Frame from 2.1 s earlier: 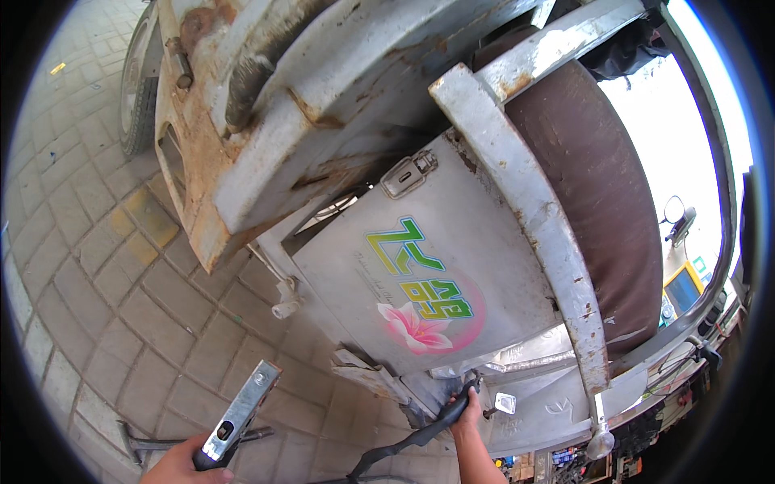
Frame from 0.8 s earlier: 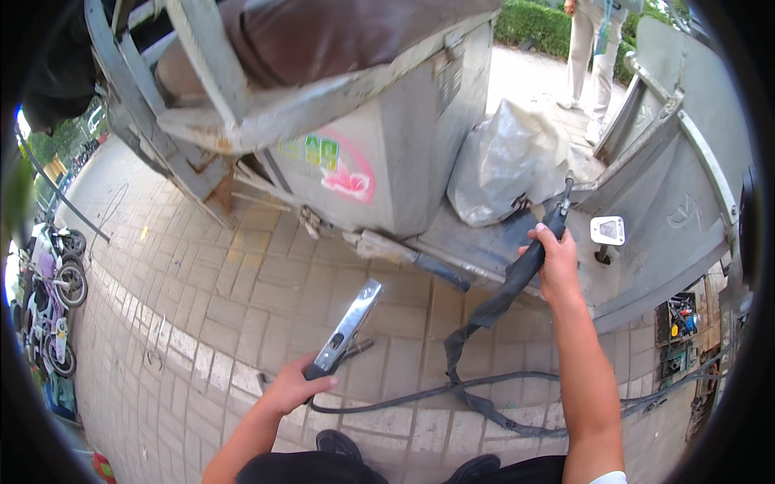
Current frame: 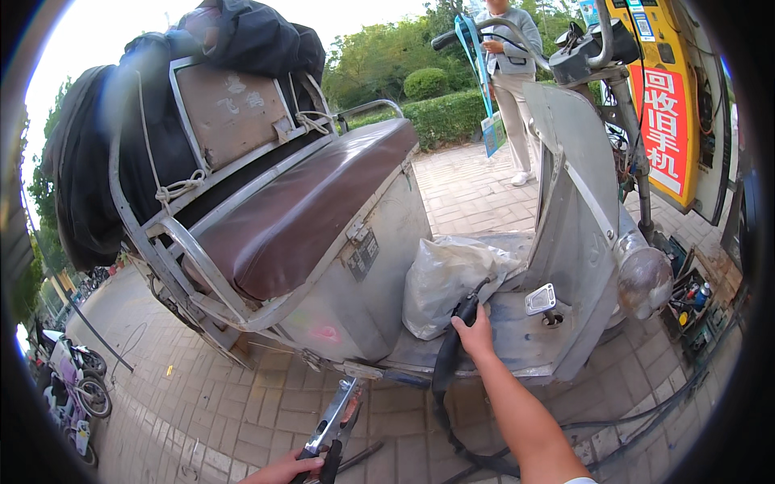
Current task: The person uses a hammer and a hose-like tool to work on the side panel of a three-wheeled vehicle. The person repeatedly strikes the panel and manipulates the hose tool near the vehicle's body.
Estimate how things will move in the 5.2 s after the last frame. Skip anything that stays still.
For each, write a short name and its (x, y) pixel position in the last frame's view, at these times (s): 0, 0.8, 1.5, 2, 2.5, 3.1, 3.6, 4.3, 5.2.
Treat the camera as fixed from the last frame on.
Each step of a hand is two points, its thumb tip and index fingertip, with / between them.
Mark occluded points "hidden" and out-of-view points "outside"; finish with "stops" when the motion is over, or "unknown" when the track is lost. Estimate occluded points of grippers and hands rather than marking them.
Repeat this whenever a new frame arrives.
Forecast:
silver welding ground clamp with black handles: (332, 428) (301, 401) (301, 385) (283, 349) (262, 333) (253, 322) (254, 322) (258, 324) (260, 326)
black welding torch with wrapped hose: (461, 322) (447, 335) stops
left hand: (319, 460)/(329, 452) (295, 420)/(314, 423) (295, 385)/(308, 387) (283, 358)/(281, 363) (264, 353)/(257, 347) (253, 352)/(242, 338) (261, 356)/(256, 339) (259, 357)/(266, 338) (261, 354)/(269, 339)
right hand: (451, 321)/(477, 303) (310, 424)/(317, 410) (302, 418)/(305, 404) (296, 388)/(298, 382) (275, 361)/(276, 363) (265, 356)/(266, 353) (266, 351)/(267, 347) (270, 343)/(276, 344) (271, 342)/(276, 345)

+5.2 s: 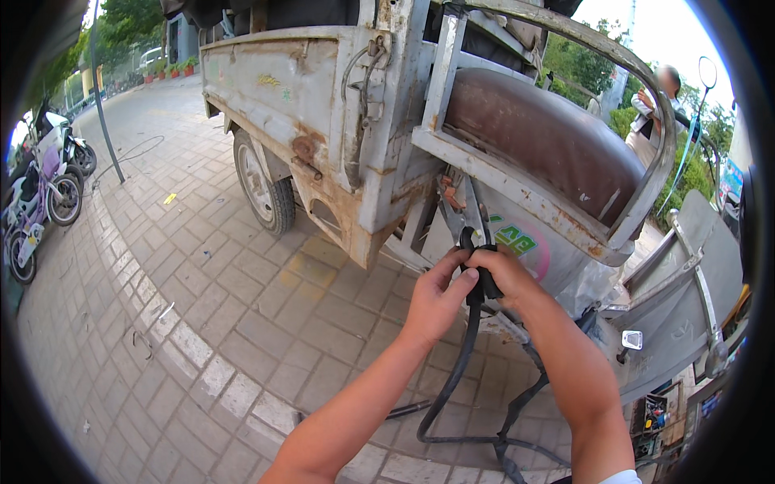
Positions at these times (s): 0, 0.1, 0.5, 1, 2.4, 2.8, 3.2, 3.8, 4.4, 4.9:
silver welding ground clamp with black handles: (471, 230) (472, 228) (472, 222) (481, 219) (433, 247) (418, 213) (423, 186) (421, 184) (417, 181) (405, 206)
left hand: (472, 272)/(470, 252) (473, 272)/(470, 251) (477, 266)/(474, 248) (495, 269)/(488, 240) (435, 324)/(381, 281) (412, 289)/(355, 247) (409, 231)/(372, 205) (413, 214)/(375, 196) (407, 211)/(365, 183) (389, 252)/(349, 200)
right hand: (472, 258)/(464, 262) (474, 256)/(466, 261) (475, 246)/(470, 253) (495, 241)/(490, 251) (417, 292)/(406, 280) (397, 236)/(374, 234) (410, 192)/(391, 196) (411, 179)/(394, 187) (428, 170)/(397, 179) (544, 319)/(542, 321)

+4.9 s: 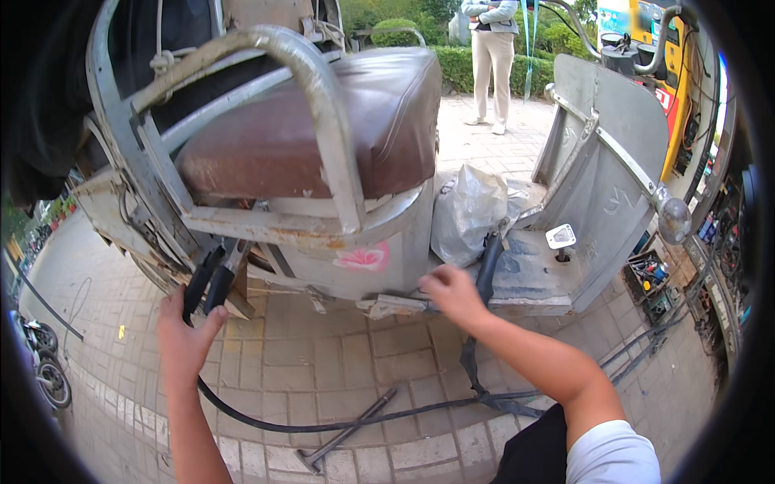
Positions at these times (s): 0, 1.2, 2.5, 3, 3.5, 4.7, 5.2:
silver welding ground clamp with black handles: (220, 269) (322, 356) (329, 364) (304, 364) (293, 375) (319, 418) (324, 421)
left hand: (222, 313)/(185, 288) (311, 415)/(277, 385) (339, 405)/(318, 381) (321, 403)/(297, 372) (307, 416)/(280, 397) (321, 448)/(296, 432) (325, 451)/(303, 436)
right hand: (422, 280)/(427, 280) (310, 353)/(304, 363) (314, 395)/(315, 371) (304, 401)/(304, 357) (323, 377)/(324, 354) (699, 328)/(692, 315) (693, 327)/(667, 337)

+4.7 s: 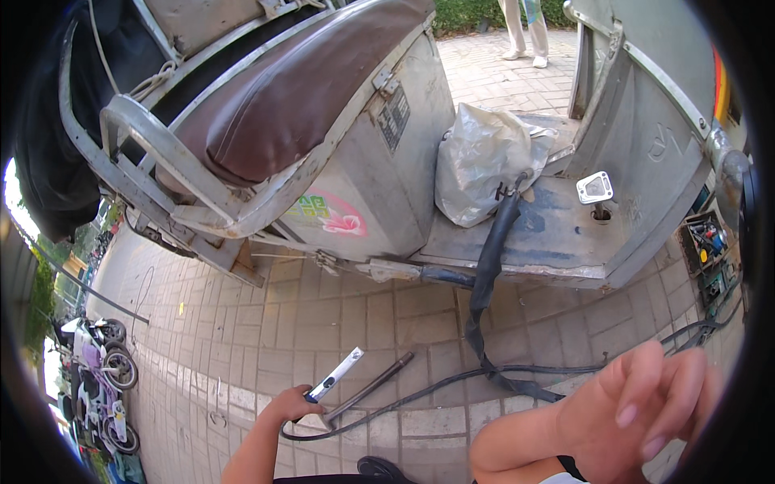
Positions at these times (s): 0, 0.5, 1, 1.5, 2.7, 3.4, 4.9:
silver welding ground clamp with black handles: (329, 381) (331, 385) (335, 382) (332, 382) (249, 332) (235, 242) (235, 251)
left hand: (323, 410)/(310, 393) (325, 415)/(313, 398) (329, 414)/(315, 394) (328, 412)/(313, 393) (270, 375)/(259, 366) (264, 268)/(245, 255) (248, 282)/(238, 282)

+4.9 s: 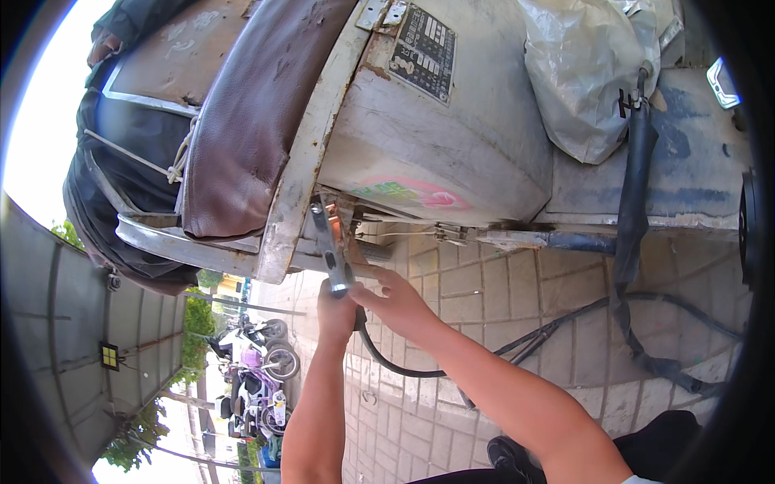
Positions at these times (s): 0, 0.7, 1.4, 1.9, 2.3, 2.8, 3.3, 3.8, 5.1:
silver welding ground clamp with black handles: (333, 257) (335, 271) (323, 281) (299, 302) (288, 288) (294, 287) (301, 294) (312, 294) (344, 241)
left hand: (357, 283)/(349, 282) (363, 330)/(336, 315) (329, 314)/(316, 301) (313, 310)/(303, 291) (301, 305)/(293, 284) (303, 303)/(296, 286) (313, 304)/(307, 287) (330, 304)/(321, 284) (380, 283)/(363, 278)
right hand: (351, 291)/(373, 276) (333, 275)/(332, 283) (303, 286)/(309, 283) (294, 280)/(298, 276) (280, 270)/(282, 267) (280, 266)/(286, 264) (287, 269)/(294, 279) (298, 268)/(303, 276) (354, 252)/(356, 254)

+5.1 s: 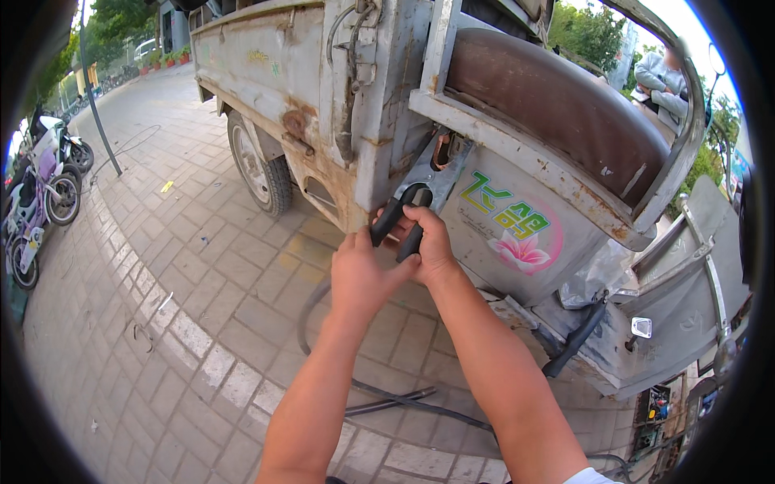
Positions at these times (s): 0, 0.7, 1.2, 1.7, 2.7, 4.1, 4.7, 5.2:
silver welding ground clamp with black handles: (420, 191) (418, 190) (392, 197) (375, 201) (458, 202) stops
black welding torch with wrapped hose: (587, 327) (587, 327) (587, 327) (594, 338) (676, 283) (686, 268) (685, 267) (693, 258)
left hand: (412, 262)/(372, 235) (413, 255)/(369, 218) (387, 261)/(344, 210) (377, 260)/(335, 217) (625, 260)/(610, 182) (624, 96)/(570, 46) (661, 169)/(615, 121) (667, 126)/(634, 128)
right hand: (406, 207)/(391, 208) (423, 212)/(404, 220) (560, 315)/(564, 317) (588, 332)/(590, 334) (678, 265)/(664, 273) (689, 248)/(676, 262) (688, 248)/(674, 259) (690, 241)/(680, 252)

